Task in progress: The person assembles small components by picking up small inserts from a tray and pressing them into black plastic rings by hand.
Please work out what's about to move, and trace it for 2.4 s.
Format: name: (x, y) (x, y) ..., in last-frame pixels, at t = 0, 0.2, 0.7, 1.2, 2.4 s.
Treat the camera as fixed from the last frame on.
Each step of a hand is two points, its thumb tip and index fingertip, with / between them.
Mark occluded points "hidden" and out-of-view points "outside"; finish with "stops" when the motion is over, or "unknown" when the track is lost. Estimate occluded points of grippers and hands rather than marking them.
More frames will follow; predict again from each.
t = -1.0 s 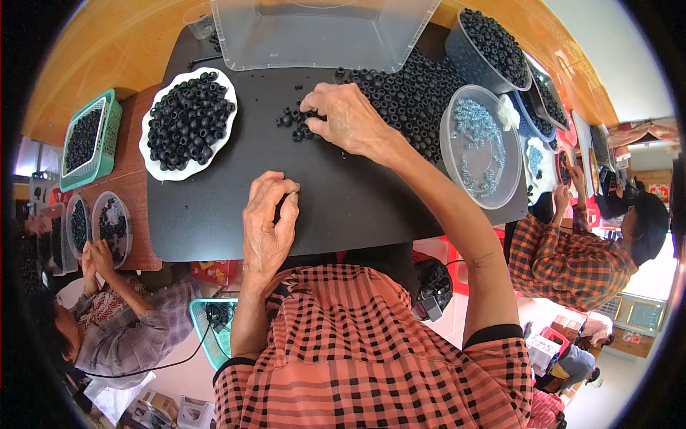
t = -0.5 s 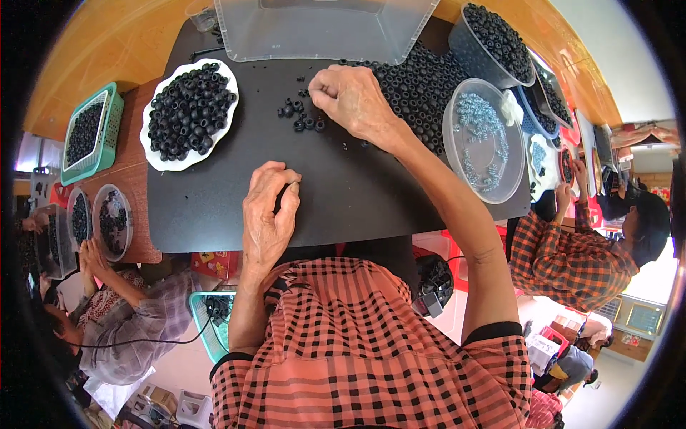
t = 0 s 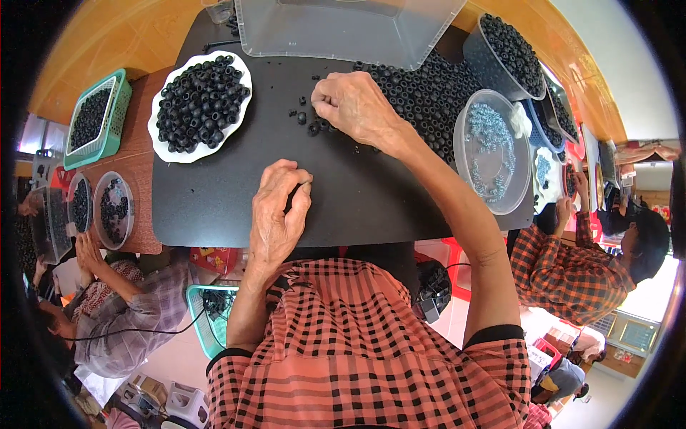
black plastic ring: hidden (300, 99) (324, 95) (309, 163) (340, 171)
right hand: (321, 106)/(321, 101) (301, 103)/(296, 95) (315, 100)/(308, 92) (314, 161)/(305, 157) (347, 178)/(339, 166)

